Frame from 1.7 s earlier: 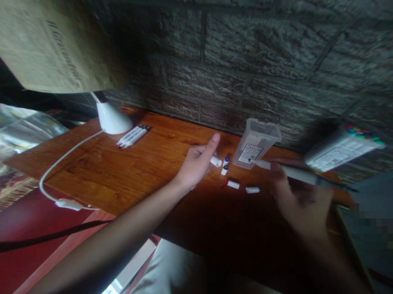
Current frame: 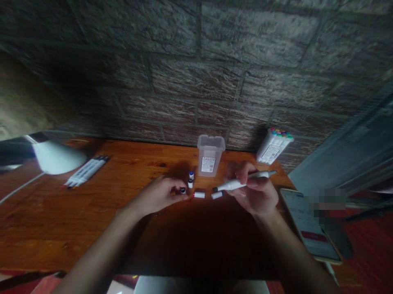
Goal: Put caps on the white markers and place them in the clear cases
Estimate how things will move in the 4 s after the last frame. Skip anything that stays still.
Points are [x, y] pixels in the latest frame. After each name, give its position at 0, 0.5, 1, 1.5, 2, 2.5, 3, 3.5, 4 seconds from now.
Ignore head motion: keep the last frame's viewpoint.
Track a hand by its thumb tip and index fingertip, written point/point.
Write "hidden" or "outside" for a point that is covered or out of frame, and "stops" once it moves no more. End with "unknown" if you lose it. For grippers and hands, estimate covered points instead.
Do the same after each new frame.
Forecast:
white marker with black tip: [243, 181] [240, 176] [240, 175] [238, 173] [239, 172] [239, 171] [225, 201] [211, 213] [209, 211]
white marker with blue tip: [82, 171] [82, 171] [82, 171] [92, 165] [155, 185] [166, 181] [167, 191] [171, 191] [173, 208]
white marker with yellow tip: [93, 171] [93, 171] [93, 171] [98, 166] [162, 186] [170, 202] [165, 207] stops
white marker with red tip: [87, 171] [87, 171] [87, 171] [94, 166] [157, 187] [157, 212] [151, 210] [151, 210] hidden
left hand: [189, 197]/[189, 196] [190, 199]/[189, 197] [140, 167]/[141, 169] [103, 169]/[98, 171] [161, 189]/[157, 189] [178, 191]/[167, 202] [176, 188]/[171, 194] [175, 188]/[179, 179] [182, 204]/[182, 196]
right hand: [247, 182]/[244, 185] [243, 172]/[240, 177] [235, 160]/[237, 175] [233, 161]/[233, 173] [234, 158]/[232, 172] [234, 158]/[232, 172] [210, 204]/[220, 207] [208, 218]/[214, 210] [207, 218]/[215, 213]

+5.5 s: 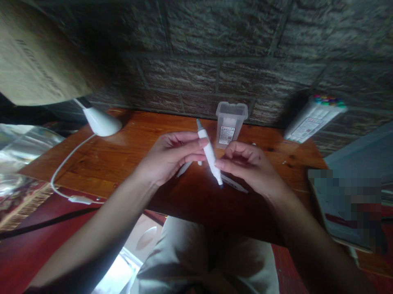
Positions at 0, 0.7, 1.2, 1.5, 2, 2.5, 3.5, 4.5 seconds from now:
white marker with blue tip: [209, 154] [263, 127] [272, 147] [266, 146] [249, 161] [269, 150] [266, 145] [271, 134]
white cap with black end: hidden [199, 160] [208, 153] [205, 150] [207, 156] [203, 154] [200, 154] [199, 162]
left hand: [211, 144]/[211, 141] [202, 162]/[205, 157] [204, 147]/[206, 149] [200, 147]/[206, 146] [205, 152]/[209, 151] [198, 149]/[204, 150] [192, 152]/[199, 149] [196, 163]/[199, 155]
right hand: [214, 168]/[229, 164] [262, 132]/[258, 122] [286, 120]/[268, 146] [245, 143]/[246, 140] [222, 155]/[221, 158] [240, 143]/[239, 154] [242, 137]/[237, 151] [252, 122]/[244, 138]

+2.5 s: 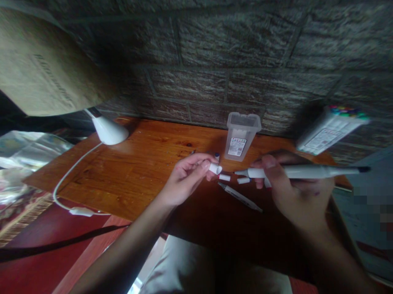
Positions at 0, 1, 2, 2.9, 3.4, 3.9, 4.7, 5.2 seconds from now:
white marker with blue tip: [298, 171] [294, 165] [294, 150] [283, 149] [284, 149] [271, 152] [272, 162] [236, 124]
white cap with black end: [216, 169] [212, 170] [208, 175] stops
white cap with blue end: [217, 158] [217, 158] [217, 158] [216, 157] [223, 141] [234, 156] [245, 167] [214, 127]
left hand: [212, 165]/[217, 165] [204, 167]/[212, 163] [206, 177]/[208, 167] [219, 157]/[221, 157] [222, 147]/[221, 139] [232, 164]/[233, 152] [241, 170]/[245, 162] [212, 130]/[215, 126]
right hand: [261, 161]/[259, 172] [262, 154]/[257, 169] [273, 137]/[262, 153] [271, 139]/[260, 149] [266, 148]/[262, 141] [261, 145]/[260, 166] [259, 150]/[267, 170] [242, 180]/[239, 172]

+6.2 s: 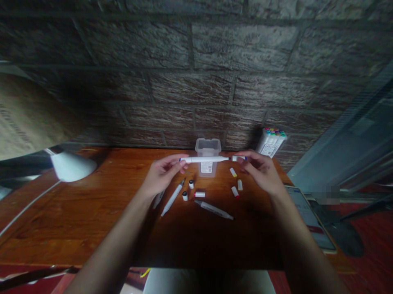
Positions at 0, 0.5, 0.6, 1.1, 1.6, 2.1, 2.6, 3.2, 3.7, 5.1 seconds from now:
white marker with blue tip: [204, 159] [209, 168] [208, 171] [214, 176] [211, 173] [230, 139] [213, 139] [202, 152] [197, 157] [216, 149]
white cap with blue end: [185, 160] [189, 170] [189, 172] [193, 180] [190, 177] [208, 146] [189, 150] [175, 160] [173, 158] hidden
white cap with blue end: [238, 158] [230, 166] [228, 170] [231, 173] [229, 169] [255, 130] [238, 127] [228, 141] [218, 154] [219, 140]
left hand: [187, 164]/[189, 157] [195, 174]/[198, 170] [195, 174]/[195, 176] [200, 181]/[192, 188] [198, 178]/[192, 183] [174, 159]/[176, 163] [169, 156]/[176, 153] [180, 167]/[183, 157] [174, 164]/[178, 159] [173, 152]/[182, 158]
right hand: [238, 161]/[233, 158] [230, 166]/[231, 175] [228, 165]/[237, 179] [228, 162]/[241, 178] [225, 160]/[232, 175] [246, 131]/[245, 131] [230, 126]/[229, 126] [221, 138]/[223, 147] [217, 153]/[221, 156] [214, 143]/[213, 141]

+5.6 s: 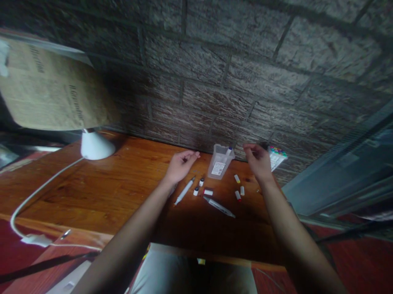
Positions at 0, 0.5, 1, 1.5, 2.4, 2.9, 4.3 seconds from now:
white marker with yellow tip: [185, 190] [185, 190] [197, 173] [208, 164] [209, 167] [210, 166] [288, 167]
white cap with yellow end: [237, 179] [237, 179] [237, 179] [235, 178] [224, 181] [220, 186] [229, 185]
left hand: [200, 154]/[200, 158] [191, 181]/[187, 184] [200, 175]/[197, 175] [205, 162]/[205, 156] [207, 166]/[209, 158] [209, 166]/[209, 157] [227, 188]/[230, 187]
right hand: [244, 146]/[242, 149] [256, 161]/[251, 173] [239, 174]/[238, 176] [236, 179]/[234, 180] [225, 184]/[220, 181] [221, 189]/[217, 186] [285, 165]/[265, 156]

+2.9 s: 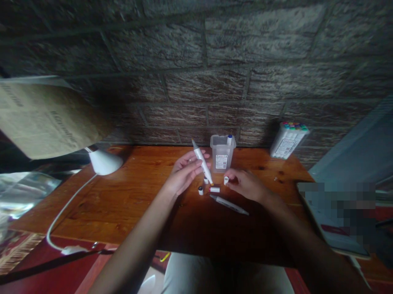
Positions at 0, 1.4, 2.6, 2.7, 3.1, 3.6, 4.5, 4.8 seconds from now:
white marker with yellow tip: [203, 163] [302, 145] [271, 147] [269, 148] [267, 148] [273, 148] [258, 169] [253, 175]
white cap with yellow end: [226, 180] [234, 179] hidden hidden hidden [211, 180] [211, 167] [213, 171]
left hand: [202, 162]/[203, 152] [233, 182]/[237, 181] [210, 241]/[214, 219] [203, 243]/[208, 227] [201, 236]/[200, 218] [216, 185]/[220, 175] [211, 174]/[213, 163] [216, 177]/[217, 168]
right hand: [228, 184]/[224, 181] [303, 142]/[272, 136] [272, 142]/[261, 144] [272, 142]/[259, 145] [272, 145]/[262, 146] [276, 146]/[267, 146] [236, 167]/[235, 164] [231, 173]/[231, 169]

